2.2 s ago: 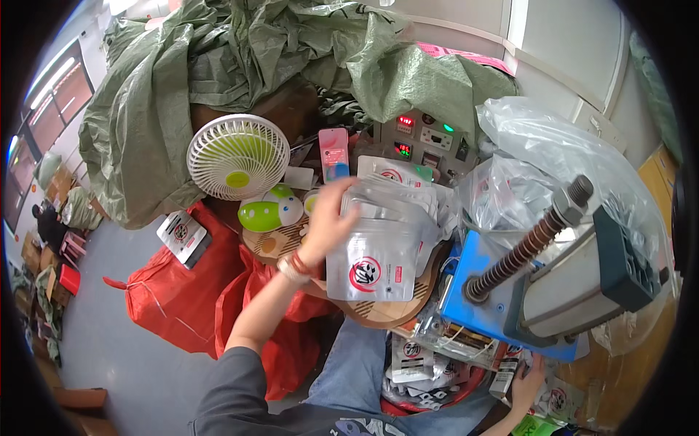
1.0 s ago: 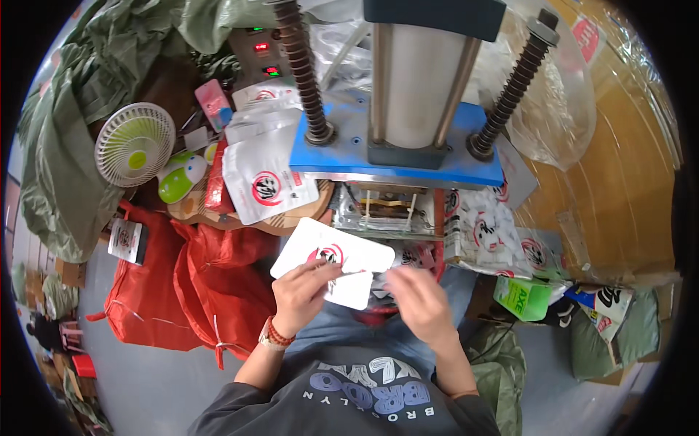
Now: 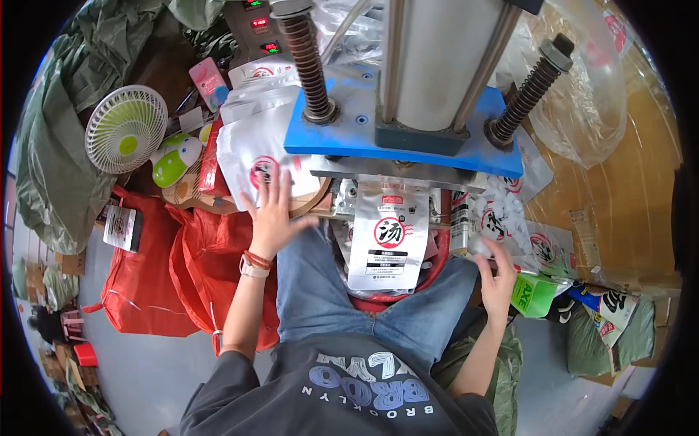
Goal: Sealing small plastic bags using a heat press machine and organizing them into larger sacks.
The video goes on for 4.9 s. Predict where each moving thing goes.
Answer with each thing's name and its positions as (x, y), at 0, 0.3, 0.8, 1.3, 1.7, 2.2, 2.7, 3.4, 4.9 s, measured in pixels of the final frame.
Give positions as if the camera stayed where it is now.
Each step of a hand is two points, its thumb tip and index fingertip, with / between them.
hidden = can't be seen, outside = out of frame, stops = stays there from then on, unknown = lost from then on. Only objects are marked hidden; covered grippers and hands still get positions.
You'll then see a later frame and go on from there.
white printed pouch: (265, 166) (293, 220) (377, 270) (388, 280) (386, 282) (387, 235) (387, 234) hidden hidden
white printed pouch: hidden (265, 164) (265, 164) (265, 164) (265, 164) (265, 164) (288, 212) (386, 242) hidden
white printed pouch: hidden hidden hidden hidden hidden hidden (263, 164) (263, 164) (386, 247)
white plastic spout: (400, 200) (405, 212) (412, 231) (412, 231) (412, 231) hidden hidden hidden hidden
white plastic spout: (481, 249) (462, 277) (404, 261) (420, 295) (420, 302) hidden hidden hidden hidden
white plastic spout: hidden hidden hidden hidden hidden hidden (477, 266) (396, 185) hidden
left hand: (316, 220)/(283, 170) (290, 245)/(295, 227) (365, 274)/(374, 265) (357, 294)/(372, 286) (355, 294)/(368, 287) (372, 212)/(378, 219) (283, 232)/(292, 217) (376, 232)/(383, 236) (373, 238)/(378, 243)
right hand: (479, 256)/(483, 242) (446, 278)/(469, 259) (406, 280)/(411, 255) (412, 314)/(430, 291) (406, 319)/(422, 295) (470, 247)/(475, 238) (468, 273)/(484, 252) (470, 249)/(492, 212) (482, 244)/(496, 217)

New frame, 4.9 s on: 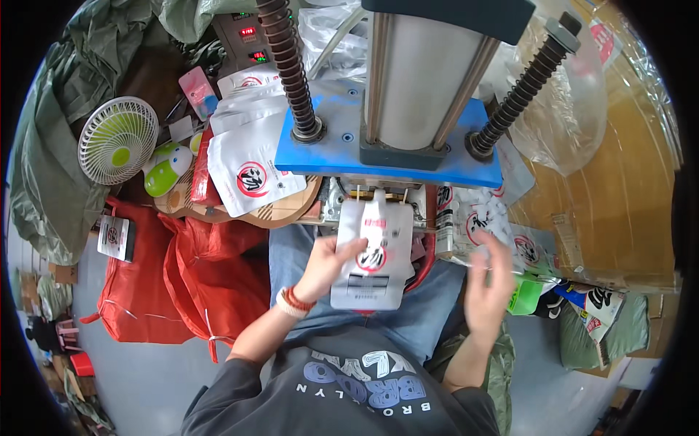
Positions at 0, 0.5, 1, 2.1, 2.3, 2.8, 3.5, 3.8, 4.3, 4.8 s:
white printed pouch: (372, 254) (374, 235) (374, 235) hidden hidden hidden hidden hidden hidden hidden
white printed pouch: (255, 174) (252, 174) (329, 264) (373, 245) (373, 245) hidden hidden hidden hidden hidden
white printed pouch: hidden hidden (253, 176) (269, 213) (284, 243) (377, 284) (366, 260) (366, 260) hidden hidden
white printed pouch: hidden hidden hidden (249, 174) (249, 174) (249, 174) (264, 216) (303, 268) (379, 274) (380, 251)
white plastic spout: hidden hidden hidden (483, 236) (399, 260) (391, 219) hidden hidden hidden hidden
white plastic spout: hidden hidden hidden hidden hidden hidden (474, 234) (377, 276) (394, 219) (391, 215)
left hand: (361, 244)/(366, 249) (305, 220)/(270, 177) (313, 282)/(329, 271) (281, 238)/(278, 213) (277, 258)/(288, 241) (364, 263)/(363, 268) (288, 231)/(284, 207) (297, 266)/(313, 254) (368, 256)/(370, 261) (330, 207)/(293, 169)
right hand: (465, 249)/(478, 223) (465, 267)/(477, 247) (374, 311)/(371, 298) (473, 247)/(485, 231) (411, 276)/(405, 264) (423, 255)/(437, 220) (471, 239)/(478, 226) (389, 290)/(384, 277) (413, 254)/(428, 227) (466, 227)/(466, 210)

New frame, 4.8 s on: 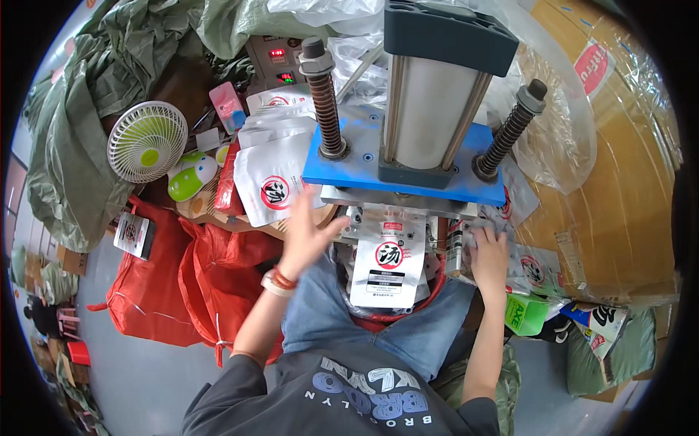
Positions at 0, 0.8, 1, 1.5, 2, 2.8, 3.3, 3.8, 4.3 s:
white printed pouch: (275, 187) (342, 283) (379, 278) (387, 259) (386, 260) hidden hidden hidden hidden
white printed pouch: hidden (278, 187) (278, 187) (278, 187) (297, 240) (389, 259) (390, 260) (388, 260) (273, 172)
white plastic spout: (405, 233) (399, 219) hidden hidden hidden hidden hidden hidden hidden
white plastic spout: hidden (398, 309) (405, 282) hidden hidden hidden hidden hidden hidden
left hand: (348, 224)/(315, 187) (325, 299)/(339, 294) (361, 295)/(367, 289) (378, 237)/(379, 243) (299, 255)/(304, 241) (384, 244)/(389, 240) (367, 232)/(371, 245) (370, 236)/(375, 241) (257, 156)/(267, 159)
right hand: (476, 249)/(476, 233) (402, 318)/(408, 306) (404, 297)/(415, 272) (471, 265)/(474, 258) (453, 294)/(469, 283) (456, 306)/(452, 300) (374, 292)/(372, 276) (447, 254)/(445, 250) (454, 258)/(459, 253)

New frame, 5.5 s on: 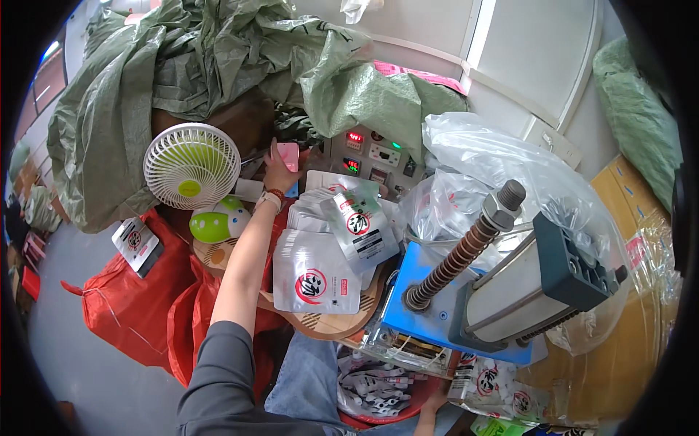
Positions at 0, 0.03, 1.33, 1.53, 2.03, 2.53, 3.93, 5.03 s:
clear plastic bag of pouches: (377, 387) (377, 387) (377, 379) (382, 380) (375, 378) (368, 384) (366, 381) (366, 363)
left hand: (303, 169)/(275, 136) (302, 171)/(274, 137) (340, 349)/(326, 333) (337, 333)/(329, 331) (376, 423)/(378, 420) (384, 390)/(390, 377) (385, 378)/(389, 375) (372, 356)/(369, 355)
right hand: (444, 379)/(446, 374) (443, 380)/(445, 374) (442, 425)/(440, 426) (451, 427)/(446, 434) (356, 406)/(353, 403) (393, 387)/(386, 382) (389, 377)/(379, 378) (368, 379)/(372, 376)

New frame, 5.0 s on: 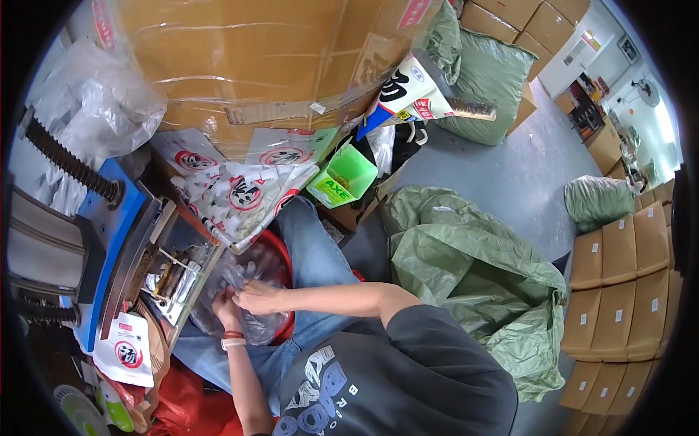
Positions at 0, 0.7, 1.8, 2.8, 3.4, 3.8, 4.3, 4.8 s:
clear plastic bag of pouches: (242, 292) (264, 323) (281, 395) (528, 316) (518, 299) (481, 260) (513, 232) (452, 237)
green woven sack: (481, 278) (481, 278) (481, 278) (465, 268) (482, 278) (506, 292) (530, 262) (516, 269)
left hand: (230, 288)/(231, 289) (231, 330)/(227, 332) (193, 308)/(211, 299) (419, 291)/(404, 295) (415, 282)/(405, 285) (454, 283)/(444, 288) (481, 280)/(485, 262) (454, 274)/(463, 258)
right hand: (243, 305)/(241, 300) (274, 351)/(284, 354) (211, 232)/(221, 262) (596, 249)/(593, 257) (554, 297)/(551, 306) (500, 218)/(500, 214) (545, 190)/(538, 178) (470, 244)/(476, 224)

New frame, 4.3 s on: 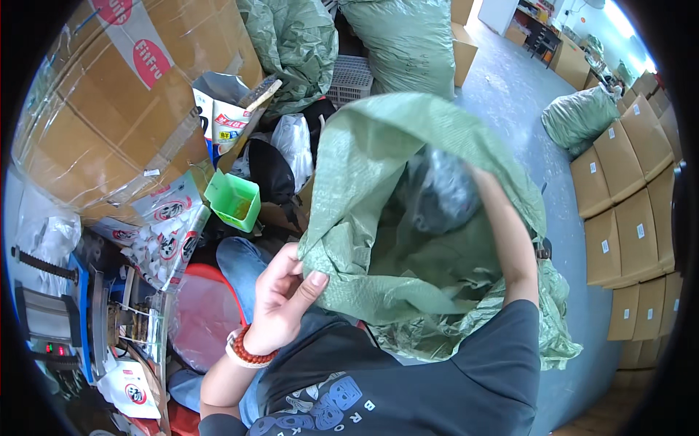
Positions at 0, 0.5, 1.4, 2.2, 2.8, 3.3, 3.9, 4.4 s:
clear plastic bag of pouches: (440, 191) (389, 217) hidden hidden hidden (411, 247) stops
green woven sack: (431, 229) (426, 242) (395, 260) (439, 229) (440, 229) (425, 245) (422, 247) (433, 248)
left hand: (318, 279)/(319, 255) (323, 273)/(326, 252) (343, 246)/(344, 219) (362, 240)/(360, 209) (403, 319)/(413, 277) (334, 315)/(338, 302) (302, 283)/(315, 274) (339, 249)/(356, 252)
right hand: (476, 125)/(464, 115) (424, 216)/(428, 192) (367, 269)/(351, 270) (455, 238)/(449, 233) (440, 124)/(442, 97) (436, 114)/(458, 64) (482, 102)/(486, 115) (491, 73)/(474, 77)

